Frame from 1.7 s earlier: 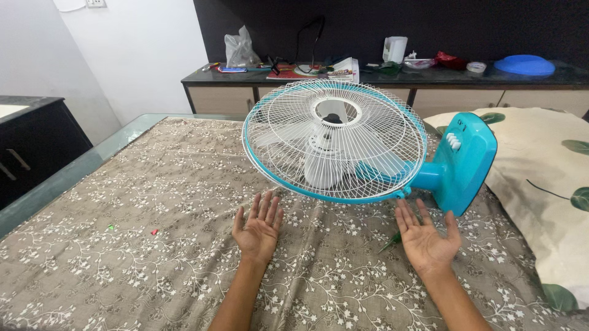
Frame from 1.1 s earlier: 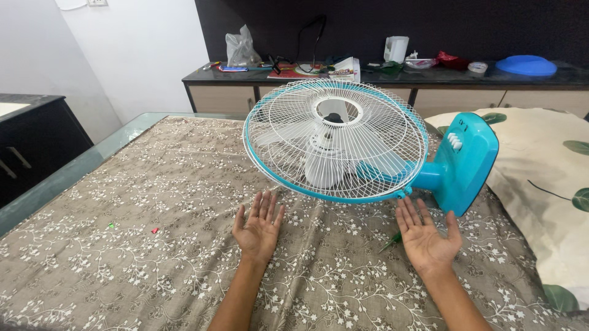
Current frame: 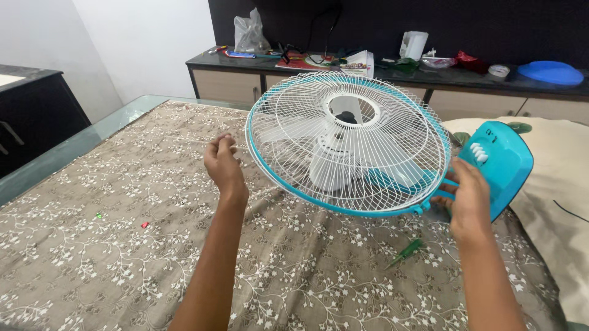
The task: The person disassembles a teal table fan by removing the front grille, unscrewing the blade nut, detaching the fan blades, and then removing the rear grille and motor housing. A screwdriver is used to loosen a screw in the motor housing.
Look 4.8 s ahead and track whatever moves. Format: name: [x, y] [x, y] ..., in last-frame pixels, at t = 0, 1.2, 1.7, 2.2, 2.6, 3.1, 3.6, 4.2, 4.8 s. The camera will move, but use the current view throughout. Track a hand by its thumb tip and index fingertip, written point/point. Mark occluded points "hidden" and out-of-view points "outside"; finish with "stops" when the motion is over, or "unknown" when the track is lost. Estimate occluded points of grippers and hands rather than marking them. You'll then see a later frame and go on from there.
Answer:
teal plastic rim ring: [349, 145] [350, 145] [351, 143] [351, 141] [348, 141] [335, 138] [322, 146] [189, 127] [170, 177]
left hand: [227, 140]/[232, 137] [263, 121]/[249, 115] [263, 122]/[249, 116] [264, 122]/[251, 116] [265, 124]/[252, 117] [245, 125]/[237, 112] [216, 140]/[212, 130] [140, 202]/[132, 194] [141, 211]/[106, 219]
right hand: [458, 161]/[449, 160] [454, 154]/[447, 150] [455, 147]/[455, 143] [448, 143]/[454, 133] [443, 143]/[449, 133] [436, 138]/[436, 132] [441, 144]/[432, 138] [438, 156]/[441, 141] [442, 161]/[435, 148]

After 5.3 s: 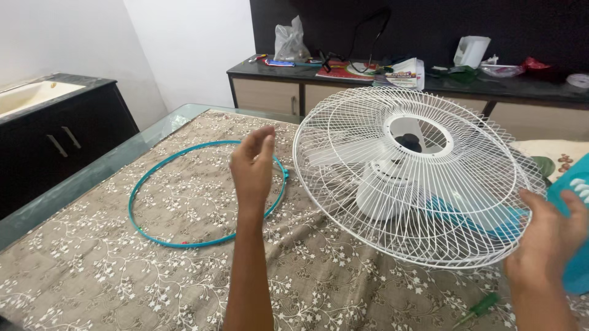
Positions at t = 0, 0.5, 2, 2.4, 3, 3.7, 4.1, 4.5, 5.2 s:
white front wire grille: [415, 163] [420, 158] [419, 160] [405, 147] [175, 102] [180, 167] [215, 183] [213, 190] [218, 192]
teal table fan with rear grille: [474, 217] [474, 217] [474, 217] [474, 217] [474, 217] [474, 217] [474, 217] [466, 215] [488, 229]
translucent three-blade propeller: [403, 152] [403, 152] [403, 152] [403, 152] [403, 152] [403, 152] [403, 152] [403, 152] [404, 185]
black blade nut: [408, 143] [408, 143] [408, 143] [408, 143] [408, 143] [408, 143] [408, 143] [408, 143] [403, 178]
left hand: [270, 138]/[272, 129] [318, 137]/[299, 131] [326, 143]/[314, 133] [282, 144]/[281, 138] [84, 172]/[51, 149] [211, 204]/[211, 198] [225, 223]/[236, 217] [224, 244]/[242, 225] [291, 200]/[277, 187]
right hand: [523, 201]/[563, 195] [526, 187]/[548, 184] [508, 186]/[539, 170] [509, 185]/[557, 158] [424, 222]/[444, 177] [513, 228]/[524, 195] [517, 221]/[534, 197] [505, 216]/[535, 197] [516, 256]/[527, 225]

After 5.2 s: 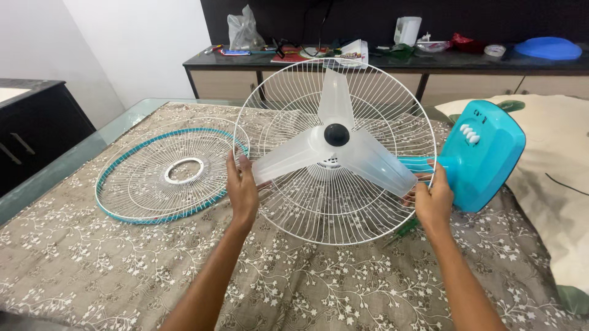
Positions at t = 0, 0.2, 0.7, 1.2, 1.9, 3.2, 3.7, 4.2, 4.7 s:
translucent three-blade propeller: [336, 140] [336, 147] [333, 152] [337, 153] [332, 149] stops
black blade nut: [336, 135] [337, 143] [333, 149] stops
left hand: [241, 161]/[231, 154] [245, 172]/[233, 161] [255, 183]/[242, 168] [289, 188]/[270, 165] [288, 191]/[270, 166] [324, 214]/[292, 200] [340, 223]/[308, 206] [315, 204]/[298, 201] [290, 188]/[279, 174]
right hand: [420, 183]/[427, 159] [422, 188]/[430, 161] [421, 180]/[451, 151] [325, 152]/[341, 141] [322, 150]/[336, 137] [323, 151]/[337, 137] [323, 150]/[340, 138] [326, 158]/[332, 136] [328, 161]/[329, 141]

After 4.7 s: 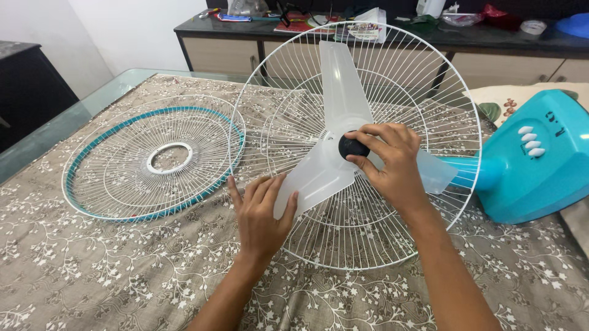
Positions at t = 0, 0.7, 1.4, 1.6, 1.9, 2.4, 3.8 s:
left hand: [295, 193]/[282, 175] [313, 208]/[299, 202] [289, 187]/[282, 173] [284, 186]/[283, 177] stops
right hand: [345, 163]/[348, 137] [338, 158]/[357, 138] [359, 162]/[344, 146] [358, 159]/[345, 141] [350, 157]/[347, 138] [362, 158]/[345, 134] [360, 158]/[341, 143]

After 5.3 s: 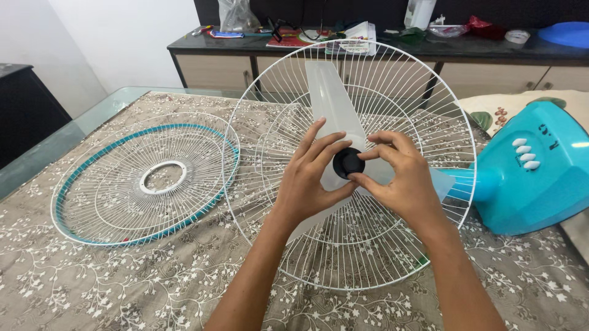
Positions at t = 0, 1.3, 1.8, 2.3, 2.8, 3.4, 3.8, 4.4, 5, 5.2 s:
left hand: [357, 184]/[350, 145] [352, 185]/[352, 145] [353, 184]/[347, 141] [352, 184]/[343, 150] [351, 181]/[344, 140] [353, 185]/[342, 152] [352, 182]/[343, 144] [354, 183]/[343, 151] stops
right hand: [352, 181]/[360, 156] [344, 187]/[365, 156] [342, 188]/[359, 158] [340, 188]/[355, 150] stops

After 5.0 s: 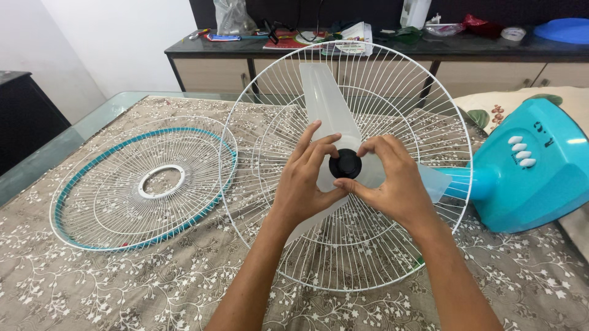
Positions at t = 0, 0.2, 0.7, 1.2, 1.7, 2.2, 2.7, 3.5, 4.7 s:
left hand: [348, 184]/[336, 156] [348, 186]/[338, 155] [348, 184]/[339, 144] [350, 186]/[338, 156] [350, 186]/[338, 148] [350, 185]/[337, 157] [349, 185]/[338, 144] [351, 186]/[339, 152] [347, 184]/[339, 141]
right hand: [335, 188]/[360, 160] [334, 192]/[348, 154] [336, 187]/[357, 161] [333, 190]/[355, 155] [332, 192]/[357, 161] [331, 191]/[357, 158] [333, 190]/[356, 159] [330, 192]/[349, 155] [332, 189]/[351, 156]

